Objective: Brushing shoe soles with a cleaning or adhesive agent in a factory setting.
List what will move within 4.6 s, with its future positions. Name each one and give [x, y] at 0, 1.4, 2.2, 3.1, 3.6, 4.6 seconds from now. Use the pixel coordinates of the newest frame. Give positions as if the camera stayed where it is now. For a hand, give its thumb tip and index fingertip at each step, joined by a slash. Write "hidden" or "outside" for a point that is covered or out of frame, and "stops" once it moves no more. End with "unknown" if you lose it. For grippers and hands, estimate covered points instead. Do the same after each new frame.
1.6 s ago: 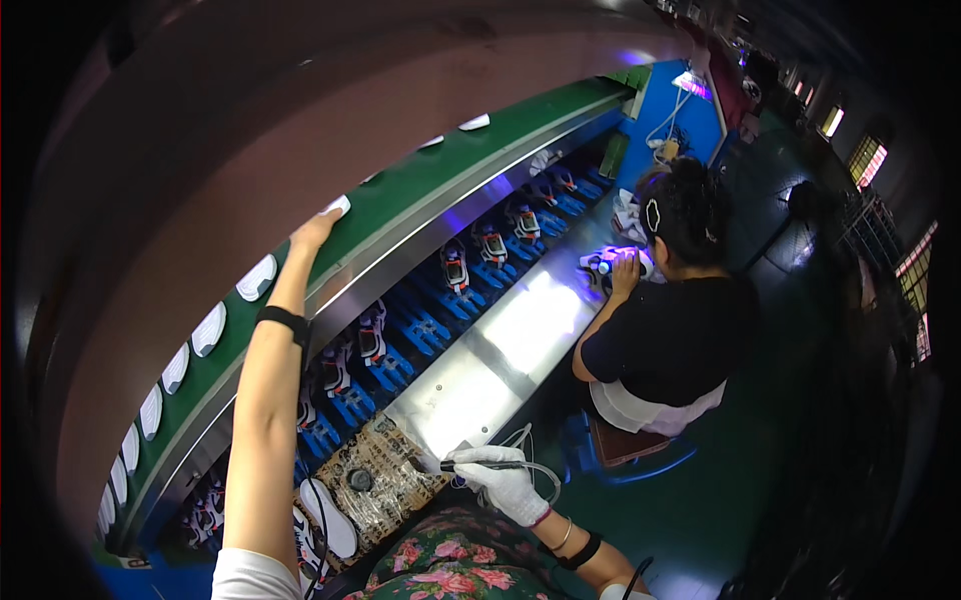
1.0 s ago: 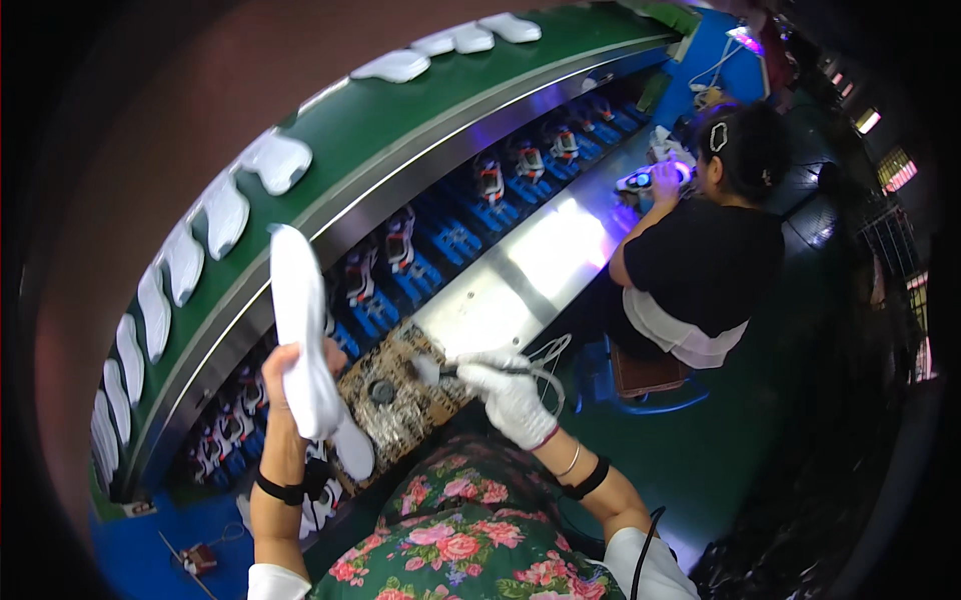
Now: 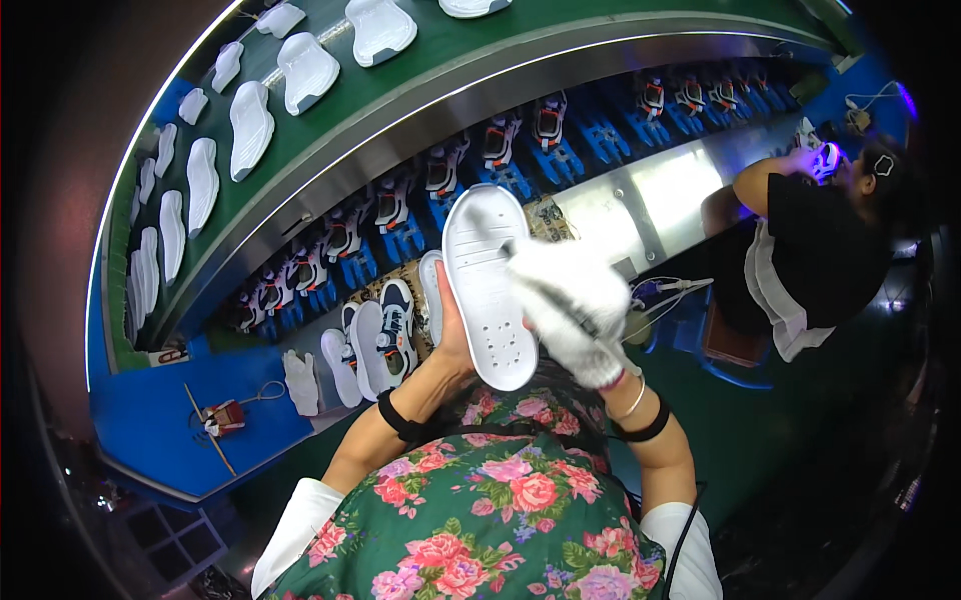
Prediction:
white shoe sole: [491, 285] [469, 234] [485, 274] [540, 262] [519, 241] [497, 204]
glue brush with feed tube: [529, 270] [499, 320] [548, 280] [579, 232] [532, 268] [514, 315]
left hand: [425, 262]/[511, 244] [409, 200]/[502, 212] [473, 259]/[507, 254] [495, 256]/[557, 261] [486, 235]/[546, 232] [456, 197]/[542, 205]
right hand: [524, 291]/[522, 264] [506, 349]/[490, 334] [540, 290]/[538, 275] [572, 265]/[571, 228] [543, 292]/[533, 274] [525, 336]/[519, 318]

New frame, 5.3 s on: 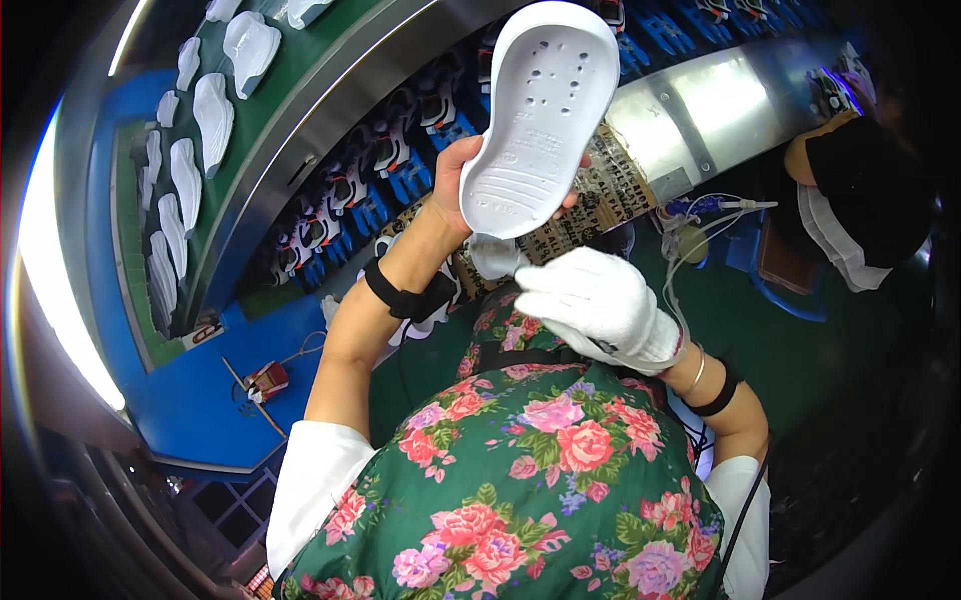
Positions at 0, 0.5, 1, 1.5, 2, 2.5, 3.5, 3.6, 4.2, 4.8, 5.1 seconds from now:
white shoe sole: [538, 123] [549, 110] [579, 156] outside hidden hidden hidden hidden hidden hidden hidden
white shoe sole: outside outside outside outside outside outside [579, 171] [578, 171] [581, 173] [553, 169] [545, 156]
glue brush with feed tube: [532, 276] [552, 245] [643, 131] [748, 180] [719, 179] [737, 168] [673, 115] [667, 116] [618, 157] [601, 190] [603, 194]
left hand: [467, 132]/[565, 118] [480, 111]/[574, 105] [537, 141]/[604, 152] outside outside outside [522, 126]/[619, 145] [516, 127]/[621, 145] [516, 134]/[601, 123] [483, 140]/[575, 126] [479, 129]/[588, 123]
right hand: [547, 314]/[525, 302] [567, 280]/[562, 262] [642, 164]/[631, 143] [750, 197]/[751, 174] [720, 188]/[717, 171] [739, 176]/[735, 162] [684, 130]/[679, 106] [679, 134]/[675, 109] [629, 177]/[621, 141] [616, 217]/[604, 195] [619, 222]/[606, 199]

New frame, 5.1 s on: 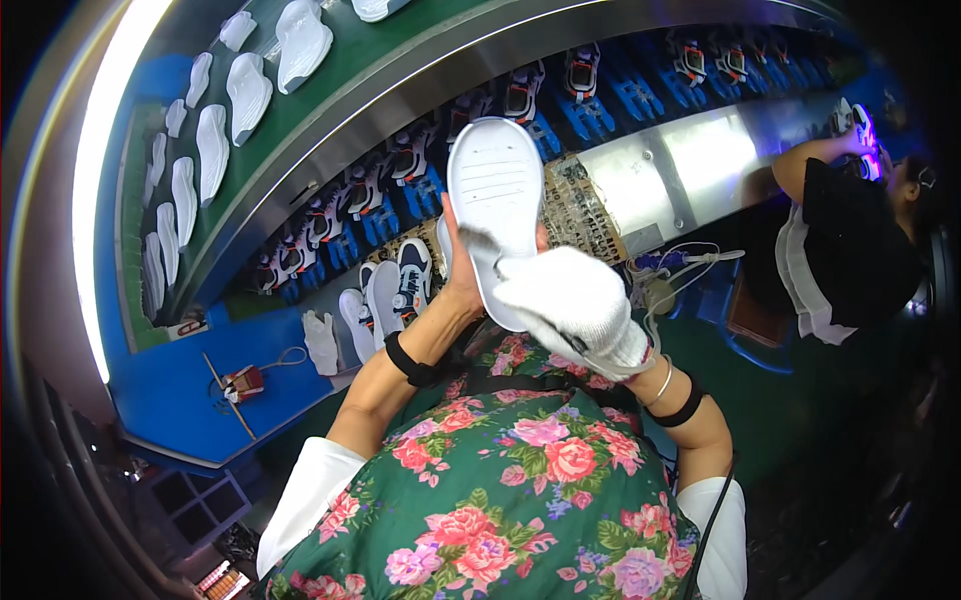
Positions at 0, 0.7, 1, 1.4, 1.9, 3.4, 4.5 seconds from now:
white shoe sole: [497, 222] [477, 205] [498, 212] [490, 226] [515, 232] [535, 187] [563, 143]
glue brush with feed tube: [514, 277] [512, 322] [511, 310] [536, 307] [566, 260] [572, 221] [565, 276]
left hand: [433, 199]/[531, 200] [419, 180]/[515, 201] [432, 171]/[533, 189] [463, 189]/[526, 215] [477, 216]/[523, 219] [493, 178]/[563, 176] [505, 130]/[587, 140]
right hand: [528, 301]/[513, 284] [528, 351]/[513, 337] [521, 342]/[506, 331] [528, 318]/[523, 303] [557, 272]/[554, 255] [569, 253]/[563, 226] [570, 303]/[563, 290]

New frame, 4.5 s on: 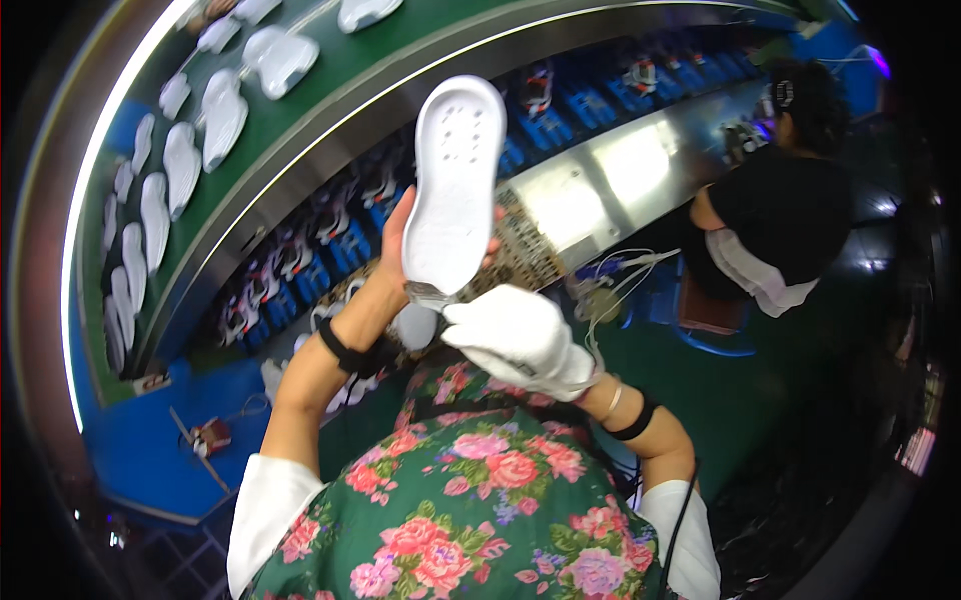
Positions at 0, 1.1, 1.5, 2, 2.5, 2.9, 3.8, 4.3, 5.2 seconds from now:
white shoe sole: [453, 187] [475, 174] [469, 209] [473, 151] hidden hidden hidden hidden hidden
white shoe sole: [368, 11] [368, 11] [368, 11] [368, 11] [368, 11] outside [427, 150] [470, 253] [480, 252]
glue brush with feed tube: [463, 315] [462, 309] [499, 267] [587, 250] [611, 244] [620, 242] [584, 219] [515, 217] [497, 229]
left hand: [401, 183]/[481, 179] [427, 163]/[502, 171] [424, 194]/[488, 199] [401, 150]/[497, 141] outside outside [430, 169]/[456, 132] [402, 231]/[492, 226] [415, 231]/[508, 214]
right hand: [473, 339]/[460, 328] [475, 336]/[462, 326] [502, 289]/[498, 272] [593, 266]/[591, 250] [612, 251]/[609, 238] [622, 249]/[619, 238] [585, 226]/[580, 212] [523, 238]/[516, 212] [504, 255]/[495, 232]

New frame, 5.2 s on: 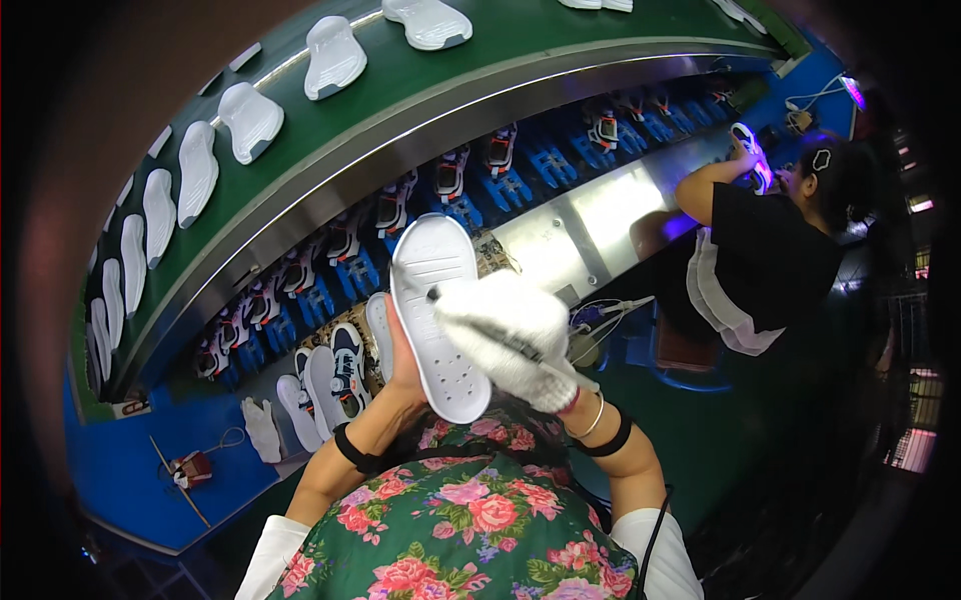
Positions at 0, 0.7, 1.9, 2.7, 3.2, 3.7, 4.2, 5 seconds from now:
white shoe sole: [440, 318] [427, 302] [409, 262] [436, 305] [431, 297] [477, 294] [452, 289] [447, 249]
glue brush with feed tube: [451, 306] [461, 334] [443, 351] [488, 305] [484, 319] [513, 254] [501, 267] [486, 335]
left hand: [378, 295]/[466, 282] [371, 281]/[446, 271] [345, 236]/[441, 238] [425, 291]/[455, 282] [387, 291]/[445, 284] [433, 287]/[494, 289] [409, 281]/[477, 275] [409, 243]/[480, 237]
right hand: [457, 330]/[449, 309] [466, 358]/[457, 337] [458, 382]/[442, 372] [485, 317]/[483, 304] [482, 338]/[481, 319] [519, 289]/[513, 263] [495, 299]/[487, 280] [480, 349]/[475, 329]

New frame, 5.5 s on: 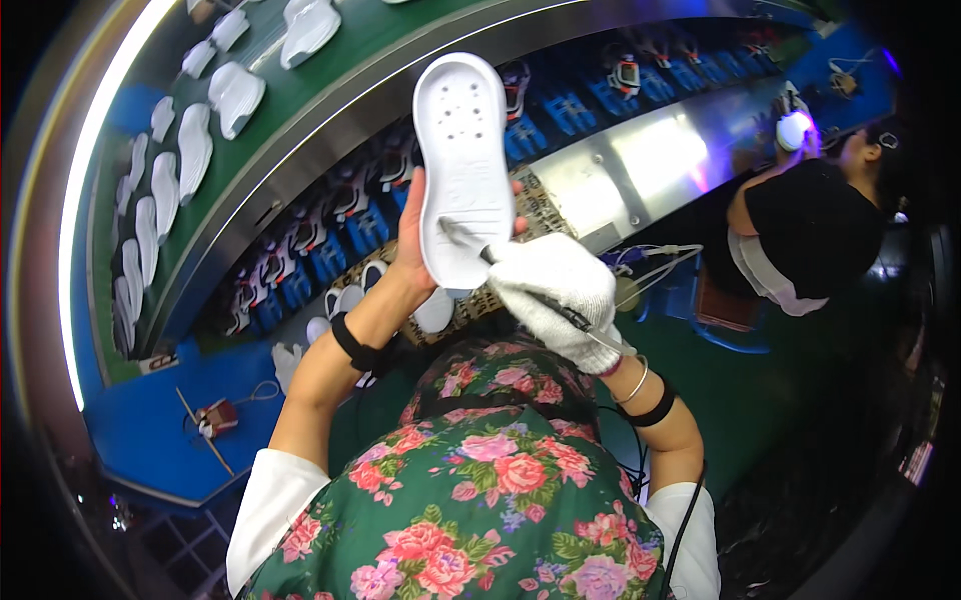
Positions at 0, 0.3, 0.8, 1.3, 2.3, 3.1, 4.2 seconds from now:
white shoe sole: [464, 172] [467, 180] [485, 183] [490, 177] [500, 187] hidden hidden
white shoe sole: outside outside outside outside outside outside [528, 3]
glue brush with feed tube: [499, 261] [482, 301] [485, 288] [464, 323] [549, 258] [611, 260] [590, 245]
left hand: [413, 166]/[499, 164] [408, 170]/[496, 168] [425, 169]/[508, 175] [433, 169]/[511, 174] [450, 173]/[518, 180] outside [553, 16]/outside
right hand: [499, 300]/[493, 288] [488, 325]/[481, 310] [503, 327]/[484, 311] [486, 352]/[465, 338] [568, 269]/[563, 247] [610, 266]/[607, 254] [592, 249]/[586, 239]

